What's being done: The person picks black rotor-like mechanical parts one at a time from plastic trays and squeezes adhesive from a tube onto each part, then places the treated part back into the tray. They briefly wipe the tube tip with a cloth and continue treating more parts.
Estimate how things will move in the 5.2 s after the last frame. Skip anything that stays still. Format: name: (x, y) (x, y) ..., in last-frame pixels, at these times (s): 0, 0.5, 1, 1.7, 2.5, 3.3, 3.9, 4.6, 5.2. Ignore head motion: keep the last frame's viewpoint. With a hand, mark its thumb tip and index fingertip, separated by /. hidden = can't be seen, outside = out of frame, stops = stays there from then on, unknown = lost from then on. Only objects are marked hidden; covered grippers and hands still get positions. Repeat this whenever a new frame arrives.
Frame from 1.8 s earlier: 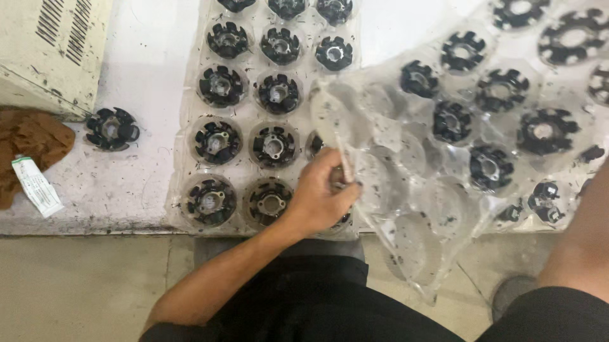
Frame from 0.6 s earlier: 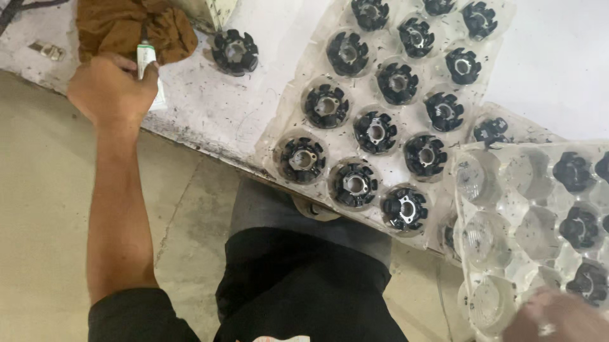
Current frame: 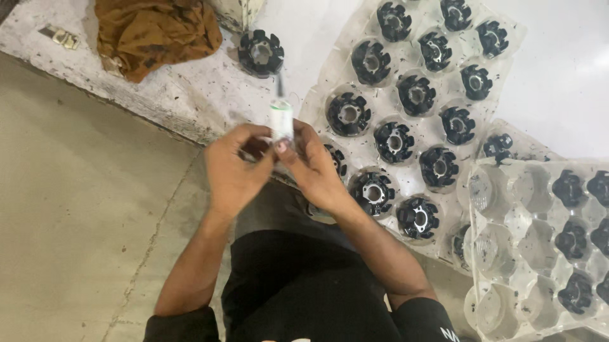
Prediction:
white and blue adhesive tube: (282, 122) (273, 116) (367, 181) (415, 233) (392, 258) (392, 258) (401, 255) (401, 253) (438, 252)
stained orange-brown cloth: (155, 34) (162, 29) (160, 53) stops
black rotor with metal hub: (328, 161) (328, 161) (328, 161) (311, 185) (339, 218) (342, 218) (333, 210) (334, 211) (327, 170)
left hand: (280, 143)/(272, 135) (125, 26)/(110, 3) (271, 143)/(275, 134) (321, 209)/(318, 190) (340, 228)/(360, 205) (342, 219)/(359, 202) (313, 198)/(336, 180) (314, 192)/(342, 182) (333, 154)/(339, 146)
right hand: (279, 145)/(285, 120) (271, 133)/(268, 129) (364, 194)/(362, 178) (401, 239)/(425, 247) (396, 263)/(413, 287) (399, 264)/(411, 292) (407, 262)/(415, 288) (406, 259)/(419, 287) (429, 257)/(450, 286)

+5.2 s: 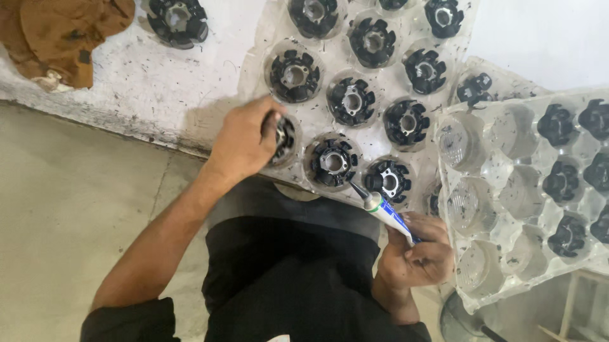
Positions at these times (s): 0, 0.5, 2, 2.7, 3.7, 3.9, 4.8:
white and blue adhesive tube: (386, 214) (332, 176) (162, 165) (215, 175) (218, 182) (230, 182) (244, 181)
stained orange-brown cloth: (59, 33) (53, 23) (89, 117) (117, 171) (133, 194) (147, 200) (193, 215)
left hand: (273, 119)/(280, 109) (19, 42)/(34, 6) (109, 163)/(91, 144) (172, 220)/(154, 200) (170, 240)/(150, 223) (187, 256)/(170, 233) (228, 273)/(209, 251)
right hand: (387, 220)/(412, 249) (340, 186)/(367, 205) (212, 190)/(219, 151) (261, 157)/(278, 154) (264, 164)/(289, 160) (269, 160)/(293, 158) (261, 153)/(289, 143)

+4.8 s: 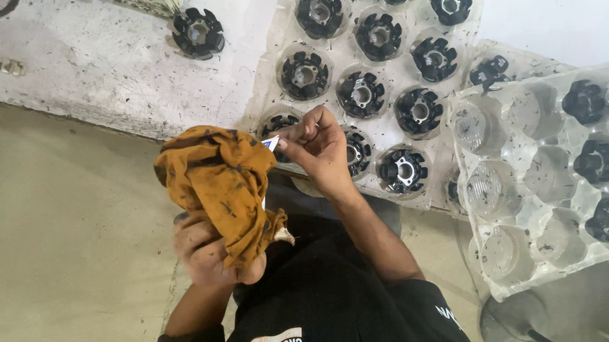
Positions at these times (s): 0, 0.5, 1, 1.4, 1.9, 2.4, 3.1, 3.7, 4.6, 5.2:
white and blue adhesive tube: (265, 166) (251, 182) (222, 169) (243, 178) (247, 181) (246, 185) (255, 194) (254, 196) (253, 198) (259, 201)
stained orange-brown cloth: (221, 188) (207, 188) (177, 137) (213, 138) (220, 137) (221, 145) (227, 151) (230, 153) (225, 157) (230, 159)
left hand: (254, 247)/(237, 229) (230, 241)/(211, 222) (140, 167)/(147, 153) (187, 140)/(192, 136) (197, 140)/(202, 134) (193, 155)/(197, 144) (205, 169)/(208, 157) (209, 172)/(214, 162) (200, 176)/(202, 160) (209, 183)/(214, 169)
right hand: (280, 142)/(305, 131) (273, 153)/(297, 143) (267, 176)/(288, 153) (264, 201)/(267, 193) (258, 210)/(263, 199) (274, 193)/(273, 200) (262, 215)/(264, 217) (264, 217)/(261, 219) (279, 200)/(283, 214) (273, 222)/(269, 219)

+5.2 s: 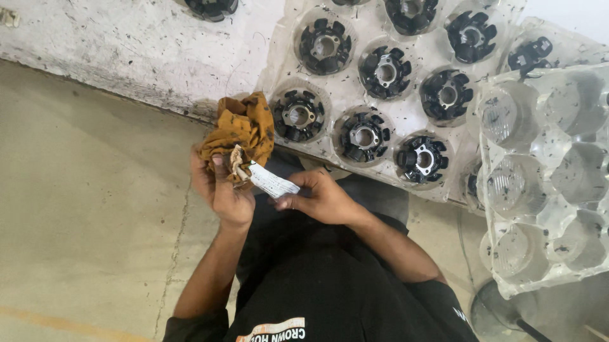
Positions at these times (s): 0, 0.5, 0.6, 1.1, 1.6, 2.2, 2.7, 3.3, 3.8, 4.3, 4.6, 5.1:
white and blue adhesive tube: (267, 181) (271, 179) (272, 181) (277, 175) (272, 180) (270, 183) (269, 190) (268, 187) (274, 185) (285, 189) (282, 191) (285, 203)
stained orange-brown cloth: (239, 134) (242, 134) (244, 134) (245, 130) (246, 129) (245, 128) (251, 131) (249, 129) (234, 124) (254, 131) (249, 127) (276, 133)
left hand: (216, 158)/(221, 144) (223, 157)/(226, 143) (223, 157)/(228, 143) (222, 143)/(229, 131) (222, 142)/(228, 130) (217, 137)/(223, 119) (215, 137)/(230, 111) (215, 134)/(227, 107) (210, 146)/(215, 129) (238, 163)/(236, 141) (217, 146)/(221, 125) (239, 134)/(251, 125)
right hand: (281, 203)/(277, 199) (275, 198)/(273, 200) (277, 197)/(273, 198) (288, 200)/(278, 192) (278, 200)/(281, 212) (284, 200)/(282, 213) (303, 228)/(296, 226) (297, 232)/(294, 220) (298, 200)/(287, 186) (299, 194)/(289, 194) (305, 223)/(312, 189) (298, 240)/(292, 239)

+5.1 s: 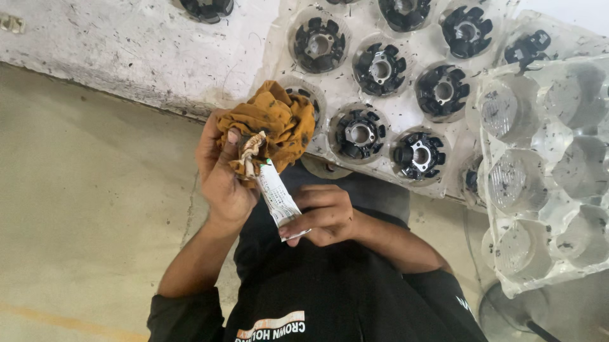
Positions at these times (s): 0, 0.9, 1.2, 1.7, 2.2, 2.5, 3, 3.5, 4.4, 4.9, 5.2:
white and blue adhesive tube: (277, 198) (282, 194) (287, 205) (271, 197) (268, 182) (276, 174) (276, 167) (312, 167) (415, 170) (401, 188) (381, 202)
stained orange-brown cloth: (267, 128) (270, 129) (285, 145) (245, 136) (242, 139) (238, 130) (236, 128) (172, 100) outside stops
black rotor with metal hub: (319, 45) (319, 45) (319, 45) (319, 45) (319, 45) (319, 45) (319, 45) (319, 45) (319, 44) (267, 118) (294, 140)
left hand: (230, 130)/(242, 120) (237, 146)/(245, 129) (246, 141)/(259, 120) (202, 163)/(207, 135) (224, 184)/(219, 160) (225, 168)/(220, 151) (217, 162)/(220, 147) (162, 121)/(140, 96) (309, 69)/(308, 40) (248, 155)/(243, 79) (265, 155)/(295, 119)
right hand: (291, 235)/(285, 233) (300, 207)/(298, 213) (290, 231)/(284, 234) (291, 233)/(286, 218) (283, 189)/(280, 172) (285, 185)/(297, 171) (284, 178)/(292, 167) (325, 174)/(327, 156) (429, 185)/(429, 163) (411, 201)/(421, 180) (392, 223)/(410, 204)

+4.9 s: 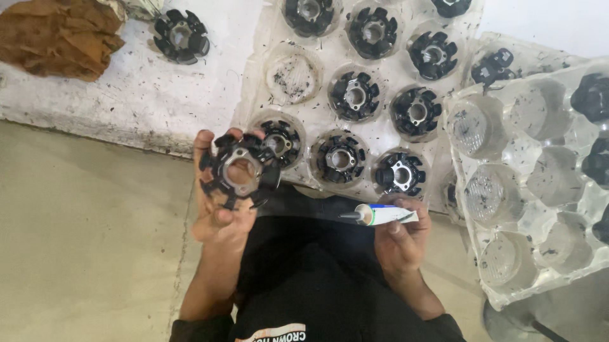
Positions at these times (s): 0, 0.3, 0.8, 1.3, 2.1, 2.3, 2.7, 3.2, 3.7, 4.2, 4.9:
white and blue adhesive tube: (383, 215) (364, 231) (357, 229) (359, 233) (361, 237) (369, 238) (366, 237) (366, 237) (392, 236) (427, 215) (422, 224)
black rotor with metal hub: (240, 171) (266, 190) (285, 202) (294, 197) (289, 198) (293, 199) (297, 199) (301, 197) (290, 160) (302, 83) hidden
black rotor with metal hub: (355, 96) (355, 96) (355, 96) (355, 96) (355, 96) (355, 96) (355, 96) (355, 96) (355, 96) (355, 96) (332, 90)
left hand: (222, 210)/(215, 135) (239, 209)/(267, 168) (267, 226)/(296, 189) (275, 211)/(303, 183) (251, 202)/(281, 178) (257, 198)/(283, 170) (264, 193)/(293, 166) (267, 185)/(299, 167) (253, 150)/(287, 136) (307, 79)/(321, 65) (335, 105)/(316, 92)
right hand: (394, 228)/(401, 205) (375, 253)/(391, 232) (362, 245)/(384, 234) (364, 241)/(385, 244) (365, 249)/(386, 250) (376, 248)/(398, 249) (373, 247)/(393, 251) (370, 248)/(390, 253) (400, 250)/(422, 246) (436, 231)/(450, 215) (426, 235)/(448, 230)

